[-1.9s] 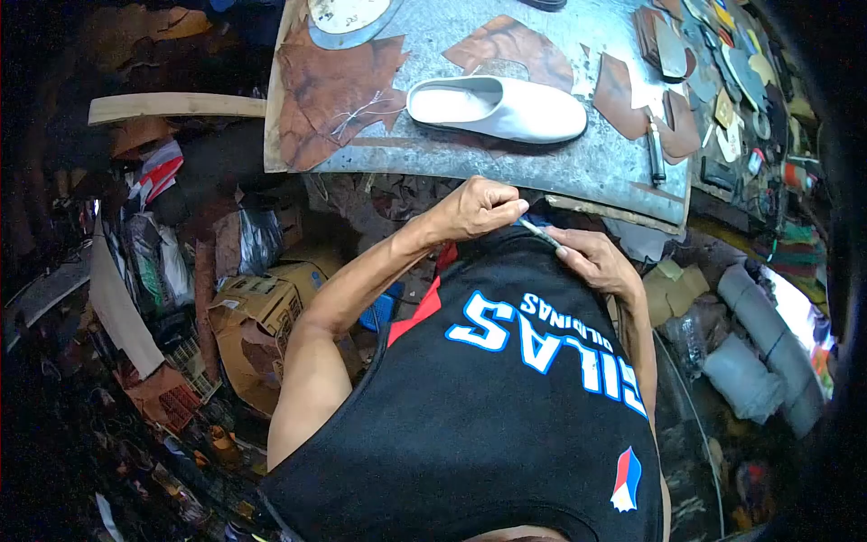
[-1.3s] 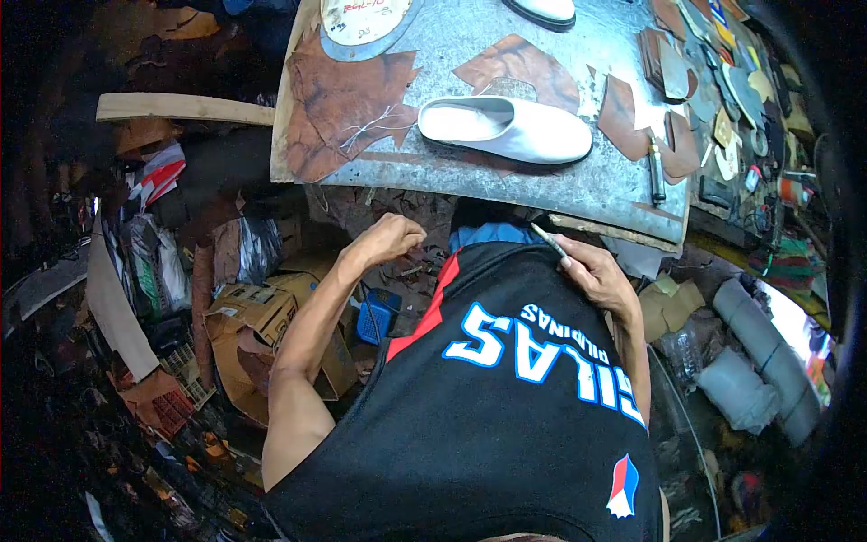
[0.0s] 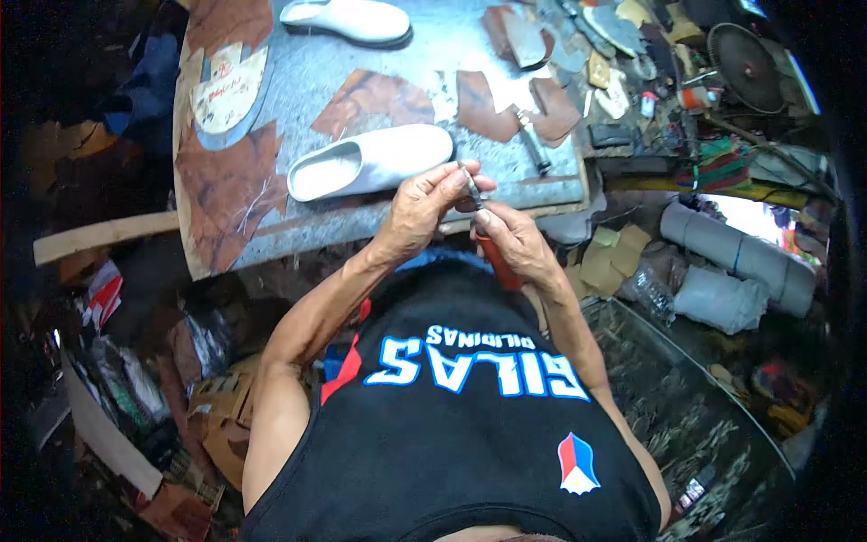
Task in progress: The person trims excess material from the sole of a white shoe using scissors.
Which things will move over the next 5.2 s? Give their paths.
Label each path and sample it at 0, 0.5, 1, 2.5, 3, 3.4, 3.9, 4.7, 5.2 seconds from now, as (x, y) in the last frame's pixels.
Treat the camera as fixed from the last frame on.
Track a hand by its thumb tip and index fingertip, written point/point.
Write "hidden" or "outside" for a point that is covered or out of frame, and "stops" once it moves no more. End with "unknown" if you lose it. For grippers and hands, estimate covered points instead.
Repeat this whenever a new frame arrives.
orange-handled tool with metal tip: (489, 241) (551, 209) (583, 217) (593, 219) (596, 224) (596, 223) (598, 221) (594, 226) (601, 226)
left hand: (457, 176)/(478, 170) (551, 132)/(558, 130) (569, 127)/(574, 138) (562, 134)/(572, 139) (566, 139)/(576, 143) (570, 142)/(579, 142) (578, 147)/(583, 146) (566, 140)/(569, 138) (579, 138)/(585, 140)
right hand: (480, 215)/(471, 230) (550, 180)/(526, 178) (584, 181)/(559, 188) (594, 188)/(562, 190) (598, 190)/(565, 193) (599, 187)/(566, 193) (601, 189)/(572, 193) (593, 188)/(570, 205) (598, 189)/(586, 229)

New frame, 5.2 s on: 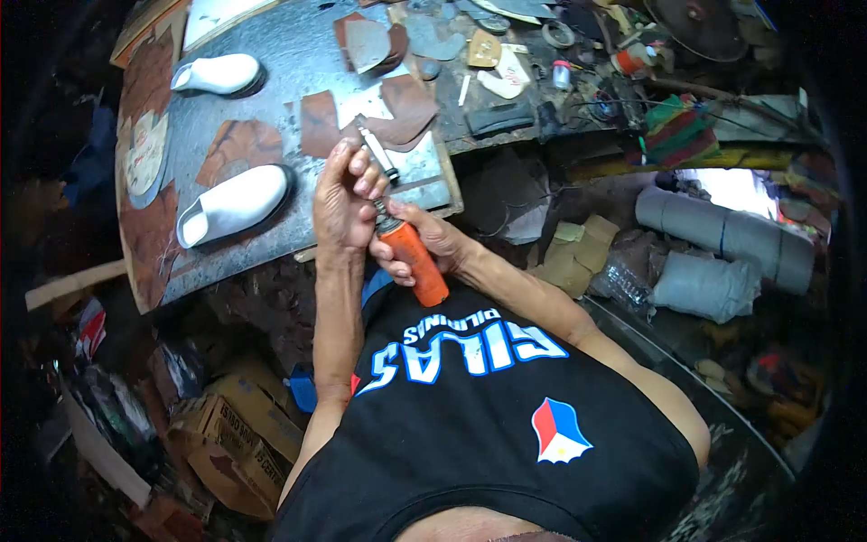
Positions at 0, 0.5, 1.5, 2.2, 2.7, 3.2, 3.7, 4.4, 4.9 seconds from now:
orange-handled tool with metal tip: (398, 240) (399, 231) (390, 231) (364, 234) (289, 233) (274, 232) (256, 244) (244, 243) (251, 233)
white mule shoe with black sole: (236, 205) (236, 205) (236, 205) (236, 205) (230, 206) (219, 202) (222, 203) (193, 208) (190, 206)
left hand: (341, 146)/(355, 144) (340, 142)/(363, 136) (340, 145)/(359, 141) (173, 197)/(191, 204) (229, 194)/(240, 200) (211, 184)/(232, 181) (198, 181)/(231, 182) (162, 205)/(217, 184) (129, 216)/(199, 175)
right hand: (394, 194)/(379, 246) (394, 187)/(363, 201) (381, 188)/(374, 233) (349, 206)/(337, 198) (273, 231)/(269, 191) (261, 229)/(261, 191) (245, 243)/(244, 203) (231, 241)/(225, 198) (238, 234)/(232, 185)

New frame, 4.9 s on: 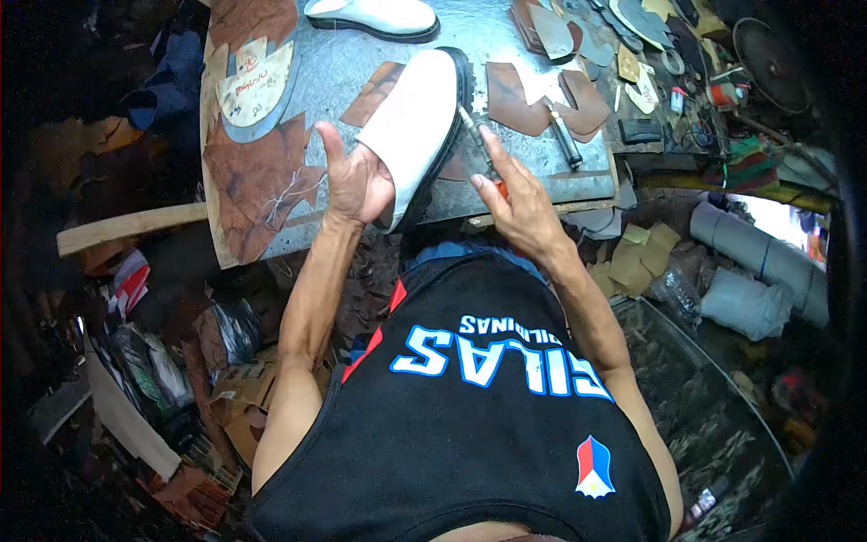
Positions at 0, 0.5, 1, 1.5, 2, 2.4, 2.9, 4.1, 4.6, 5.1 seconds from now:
orange-handled tool with metal tip: (500, 186) (500, 176) (511, 167) (503, 182) (489, 202) (471, 218) (460, 212) (461, 237) (458, 240) (455, 242)
white mule shoe with black sole: (413, 135) (421, 129) (426, 128) (430, 126) (427, 125) (410, 116) (394, 117) (387, 115) stops
right hand: (476, 183)/(484, 129) (477, 168)/(490, 118) (489, 156)/(502, 110) (481, 175)/(496, 125) (469, 195)/(484, 147) (452, 213)/(463, 164) (443, 219)/(448, 170) (445, 237)/(445, 192) (443, 238)/(444, 193) (440, 243)/(439, 197)

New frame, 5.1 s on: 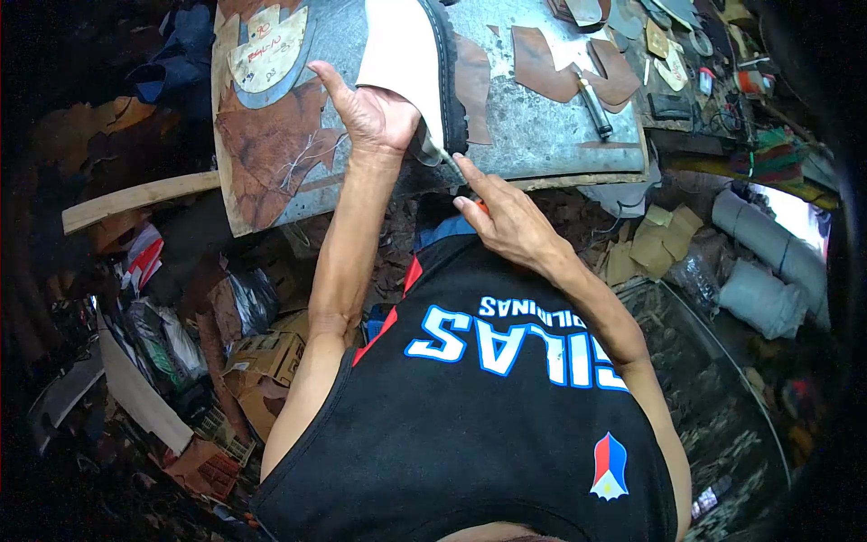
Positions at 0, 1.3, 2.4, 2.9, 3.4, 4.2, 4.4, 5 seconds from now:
orange-handled tool with metal tip: (481, 206) (504, 185) (500, 188) (493, 186) (483, 191) (470, 188) (476, 184) (514, 180)
white mule shoe with black sole: (409, 72) (385, 77) (373, 58) (386, 58) (376, 59) (387, 82) (393, 85) (436, 96)
left hand: (308, 70)/(393, 29) (419, 145)/(379, 80) (422, 118)/(374, 62) (408, 75)/(367, 54) (398, 70)/(356, 56) (340, 73)/(394, 82) (331, 74)/(393, 88) (333, 72)/(417, 62)
right hand: (465, 206)/(465, 158) (485, 182)/(483, 129) (478, 185)/(479, 127) (476, 189)/(470, 118) (459, 192)/(457, 109) (449, 189)/(438, 108) (456, 187)/(443, 112) (505, 189)/(487, 130)

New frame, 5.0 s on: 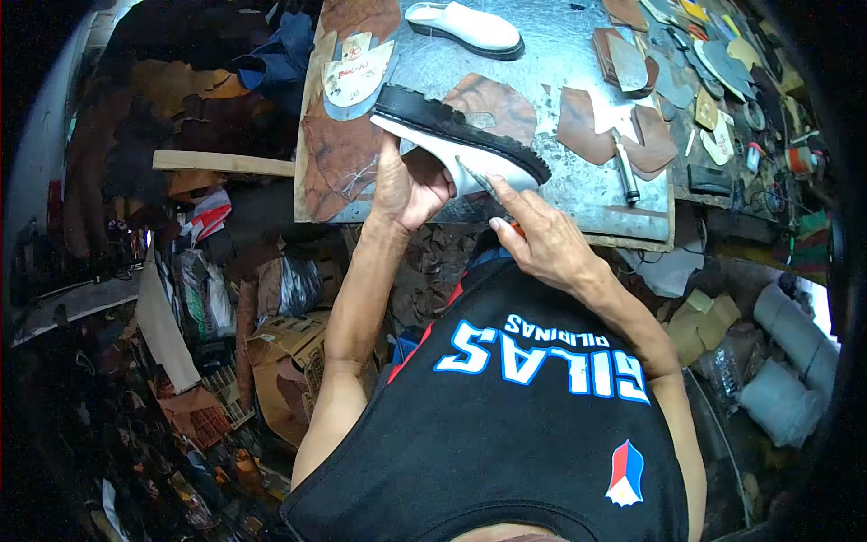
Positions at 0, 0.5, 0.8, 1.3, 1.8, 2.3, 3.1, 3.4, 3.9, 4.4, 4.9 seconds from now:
orange-handled tool with metal tip: (512, 221) (511, 210) (508, 207) (490, 197) (527, 213) (518, 206) (564, 219) (582, 205) (630, 189) (689, 163) (679, 115)
left hand: (382, 113)/(449, 113) (395, 112)/(461, 111) (391, 110)/(454, 109) (378, 101)/(442, 103) (373, 95)/(431, 98) (378, 89)/(434, 94) (454, 134)/(452, 125) (430, 115)/(434, 114) (442, 115)/(446, 111) (462, 113)/(456, 117) (459, 107)/(449, 117)
right hand: (504, 227)/(496, 176) (502, 212)/(497, 162) (497, 209)/(489, 159) (475, 194)/(469, 147) (513, 207)/(511, 160) (503, 202)/(505, 156) (549, 210)/(553, 180) (557, 188)/(571, 154) (640, 215)/(636, 171) (699, 184)/(704, 148) (684, 127)/(697, 108)

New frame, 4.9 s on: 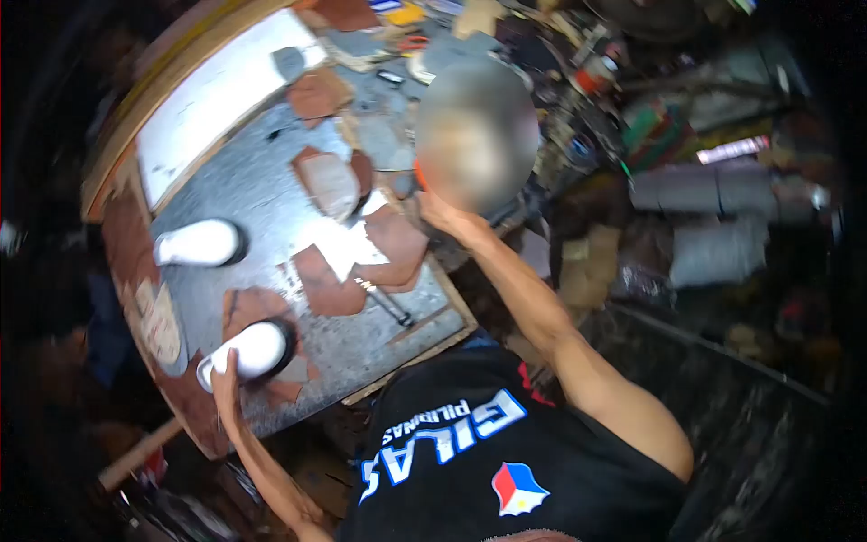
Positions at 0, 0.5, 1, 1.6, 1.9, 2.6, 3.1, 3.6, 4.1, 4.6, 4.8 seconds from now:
white mule shoe with black sole: (247, 354) (249, 355) (246, 356) (246, 356) (245, 356) (240, 356) (243, 390) (253, 381) (270, 392) (309, 471) (351, 508)
left hand: (230, 349)/(233, 351) (213, 355)/(202, 359) (403, 482)/(441, 425) (206, 440)/(219, 443) (211, 392)/(209, 388) (191, 393)/(203, 386) (208, 431)/(216, 422) (210, 434)/(217, 419) (282, 467)/(263, 443) (311, 532)/(304, 513) outside/(348, 539)
right hand: (423, 195)/(430, 158) (431, 181)/(436, 159) (372, 347)/(361, 336) (327, 372)/(317, 367) (312, 387)/(313, 381) (254, 358)/(258, 346) (270, 375)/(276, 368) (239, 403)/(239, 387) (241, 427)/(241, 411) (267, 484)/(282, 481) (316, 533)/(327, 524)

